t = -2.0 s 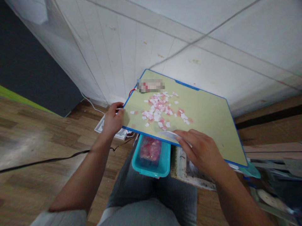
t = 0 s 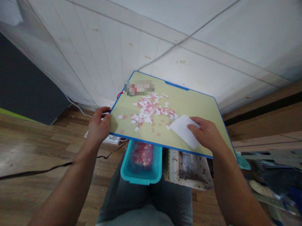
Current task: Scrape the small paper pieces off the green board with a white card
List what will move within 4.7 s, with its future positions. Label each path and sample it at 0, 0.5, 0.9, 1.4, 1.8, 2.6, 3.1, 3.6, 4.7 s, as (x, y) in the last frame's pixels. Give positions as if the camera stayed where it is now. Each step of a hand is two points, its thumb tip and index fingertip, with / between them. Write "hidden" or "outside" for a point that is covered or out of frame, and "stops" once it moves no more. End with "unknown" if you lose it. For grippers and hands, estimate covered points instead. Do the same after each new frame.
white card: (185, 130) (175, 123) (167, 126) (166, 122) (163, 106) (163, 110) (167, 124) (165, 125) (159, 111)
pile of small pink and white paper pieces: (151, 110) (150, 109) (149, 109) (148, 109) (147, 106) (146, 105) (149, 107) (148, 106) (143, 106)
right hand: (190, 125)/(186, 121) (181, 122)/(178, 115) (173, 123)/(169, 117) (170, 119)/(165, 113) (167, 103)/(165, 97) (168, 107)/(164, 103) (172, 120)/(167, 116) (171, 122)/(165, 118) (164, 107)/(161, 102)

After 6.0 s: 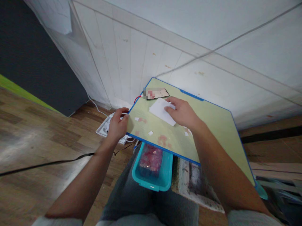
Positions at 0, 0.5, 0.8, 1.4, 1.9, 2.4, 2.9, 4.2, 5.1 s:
white card: (162, 111) (156, 107) (154, 107) (162, 123) (177, 107) (148, 120) (141, 132) (169, 149) (217, 132)
pile of small pink and white paper pieces: (186, 131) (178, 121) (175, 119) (169, 104) (176, 118) (174, 112) stops
right hand: (167, 108)/(164, 103) (158, 104)/(154, 99) (157, 105)/(152, 100) (166, 120)/(161, 117) (181, 104)/(179, 101) (157, 122)/(150, 120) (153, 133)/(144, 133) (178, 154)/(172, 141) (218, 121)/(219, 119)

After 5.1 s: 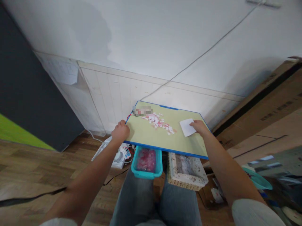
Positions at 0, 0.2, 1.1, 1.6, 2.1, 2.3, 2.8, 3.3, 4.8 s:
white card: (188, 127) (175, 113) (159, 112) (145, 112) (159, 125) (170, 122) (172, 130) (170, 134) (160, 127)
pile of small pink and white paper pieces: (159, 122) (159, 122) (158, 129) (157, 129) (157, 130) (159, 130) (157, 128) (158, 128) (152, 127)
left hand: (125, 126)/(126, 124) (126, 121)/(126, 118) (127, 106)/(126, 99) (128, 106)/(127, 100) (129, 108)/(128, 101) (130, 108)/(129, 101) (129, 108)/(128, 101) (131, 106)/(129, 101) (132, 106)/(130, 101)
right hand: (185, 120)/(187, 119) (174, 110)/(176, 110) (159, 110)/(155, 111) (149, 111)/(145, 112) (164, 121)/(160, 123) (171, 120)/(168, 120) (174, 128)/(172, 128) (171, 130)/(170, 130) (162, 124)/(160, 123)

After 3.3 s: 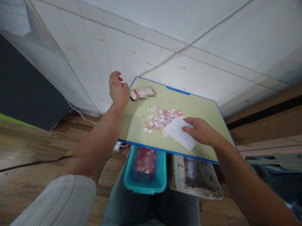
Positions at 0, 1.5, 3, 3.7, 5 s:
white card: (180, 132) (168, 122) (171, 129) (172, 124) (168, 117)
pile of small pink and white paper pieces: (162, 120) (155, 119) (161, 118) stops
left hand: (125, 84)/(121, 75) (126, 85)/(123, 75) (126, 84)/(123, 74) (127, 81)/(123, 72) (117, 119)/(117, 113)
right hand: (184, 127)/(180, 126) (172, 119)/(167, 115) (175, 127)/(171, 123) (177, 121)/(173, 118) (175, 113)/(174, 112)

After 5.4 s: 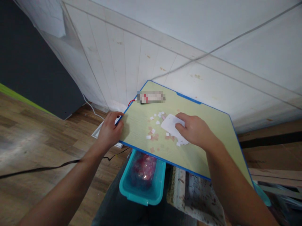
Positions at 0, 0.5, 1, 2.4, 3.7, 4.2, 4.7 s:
white card: (174, 128) (166, 112) (165, 126) (154, 113) (178, 142) (187, 138) (183, 140)
pile of small pink and white paper pieces: (163, 126) (176, 132) (167, 132) (175, 136) (175, 125) (174, 127) (172, 127)
right hand: (178, 121)/(176, 120) (171, 108)/(170, 105) (172, 126)/(168, 120) (159, 110)/(160, 106) (186, 139)/(182, 133) (196, 140)/(194, 134) (190, 138)/(189, 132)

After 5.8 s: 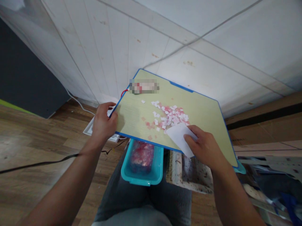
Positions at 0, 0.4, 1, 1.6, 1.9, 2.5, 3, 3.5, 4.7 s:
white card: (181, 138) (186, 136) (193, 141) (205, 139) (204, 148) (208, 152) (170, 130) (190, 137) (190, 139)
left hand: (116, 113)/(115, 105) (116, 113)/(115, 105) (116, 113)/(115, 106) (116, 113)/(114, 106) (116, 113)/(114, 106) (103, 136)/(104, 130) (98, 118)/(89, 110) (157, 90)/(157, 83) (150, 92)/(152, 84)
right hand: (187, 136)/(184, 133) (195, 135)/(193, 129) (206, 146)/(198, 140) (214, 142)/(209, 136) (216, 150)/(208, 146) (222, 162)/(213, 156) (180, 136)/(173, 129) (200, 142)/(193, 136) (201, 143)/(194, 137)

